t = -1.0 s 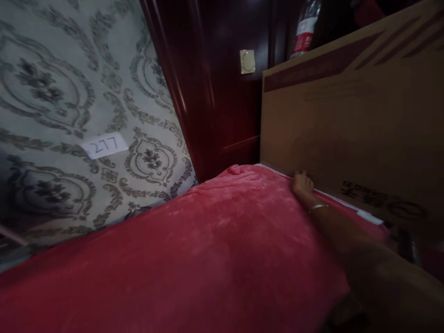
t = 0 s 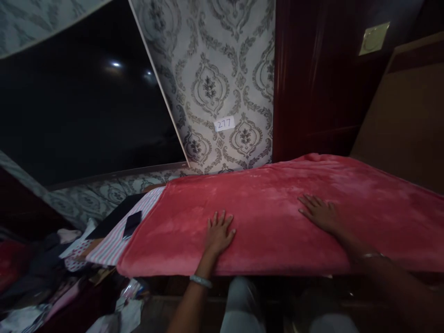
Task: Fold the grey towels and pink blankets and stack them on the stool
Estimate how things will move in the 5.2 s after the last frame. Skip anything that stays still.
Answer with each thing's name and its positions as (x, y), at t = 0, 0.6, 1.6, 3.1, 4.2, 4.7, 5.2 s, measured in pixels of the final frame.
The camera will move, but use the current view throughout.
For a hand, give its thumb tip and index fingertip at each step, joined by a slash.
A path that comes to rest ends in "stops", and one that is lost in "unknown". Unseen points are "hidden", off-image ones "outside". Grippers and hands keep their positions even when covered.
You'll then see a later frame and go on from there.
pink fleece blanket: (271, 217) (271, 217) (264, 215) (259, 216) (258, 214) stops
left hand: (233, 230)/(231, 216) (233, 230)/(231, 216) (185, 200)/(186, 199) (183, 195)/(181, 201) (166, 199)/(167, 201) (154, 201)/(155, 203) (188, 200)/(187, 199)
right hand: (301, 208)/(297, 198) (301, 208)/(298, 198) (275, 192)/(274, 193) (280, 189)/(277, 192) unknown

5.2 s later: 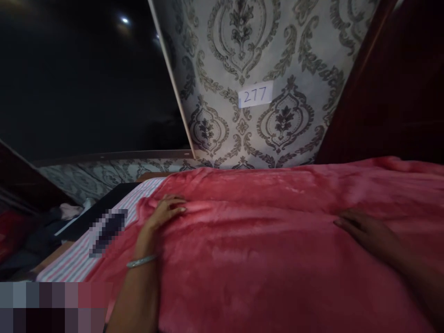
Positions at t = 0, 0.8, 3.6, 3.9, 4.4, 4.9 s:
pink fleece blanket: (291, 240) (290, 233) (431, 304) (320, 239) (311, 252) (307, 251)
left hand: (186, 208)/(186, 204) (182, 198)/(179, 198) (92, 145)/(91, 148) (177, 173)/(185, 164) (142, 239)/(144, 241) (154, 244)/(149, 254)

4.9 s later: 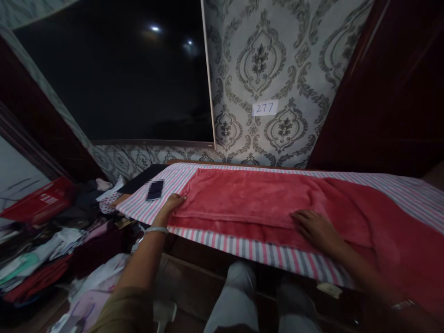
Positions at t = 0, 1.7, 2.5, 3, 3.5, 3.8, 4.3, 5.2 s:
pink fleece blanket: (284, 208) (293, 207) (288, 215) (281, 212) (279, 214) (279, 212) (283, 221) (250, 216)
left hand: (186, 198)/(183, 203) (167, 195)/(164, 200) (182, 188)/(178, 192) (193, 175)/(190, 179) (194, 172)/(191, 174) (193, 168)/(189, 169) (183, 186)/(179, 188) (168, 215)/(164, 217)
right hand: (297, 222)/(290, 216) (326, 235)/(309, 225) (290, 231)/(287, 233) (273, 212)/(271, 217) (275, 212)/(271, 215) (275, 213)/(272, 215) (276, 215)/(273, 218) (212, 178)/(212, 173)

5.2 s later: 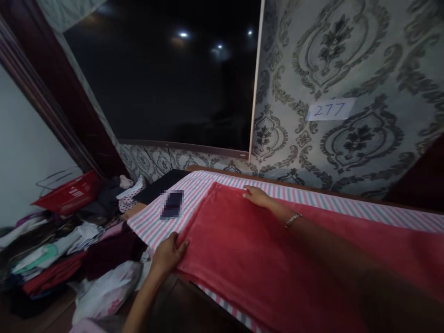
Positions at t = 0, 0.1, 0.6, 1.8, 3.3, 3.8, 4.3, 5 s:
pink fleece blanket: (305, 268) (297, 261) (260, 241) (303, 252) (356, 253) (363, 260) (318, 235) outside
left hand: (186, 240)/(182, 241) (186, 242)/(182, 242) (169, 231)/(169, 229) unknown
right hand: (243, 195)/(242, 187) (236, 192)/(236, 186) (220, 175)/(221, 176) outside unknown

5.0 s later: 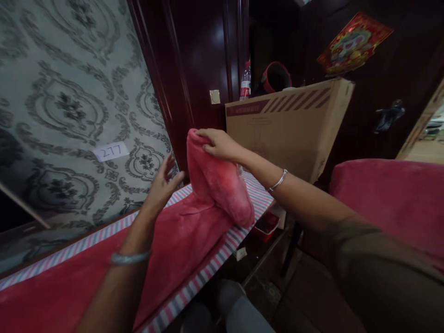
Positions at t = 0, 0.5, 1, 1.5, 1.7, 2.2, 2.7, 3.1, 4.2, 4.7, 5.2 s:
pink fleece blanket: (163, 245) (163, 259) (162, 263) (171, 259) (176, 262) (185, 253) (184, 247) (186, 236) (169, 239) (169, 238) (175, 237)
left hand: (184, 175)/(174, 157) (193, 182)/(191, 178) (208, 183)/(204, 166) (213, 184)/(216, 182) (207, 177)/(212, 176) (205, 167)/(211, 162) (208, 155)/(209, 148) (201, 143)/(200, 139) (217, 250)/(216, 237) (206, 252)/(209, 246) (205, 258)/(210, 251)
right hand: (204, 146)/(190, 134) (207, 186)/(204, 180) (210, 169)/(207, 170) (217, 166)/(215, 167) (223, 176)/(221, 172) (248, 213)/(239, 200) (249, 203)/(247, 195) (261, 161)/(256, 157) (271, 180)/(274, 181) (277, 174)/(280, 173) (279, 183)/(281, 183)

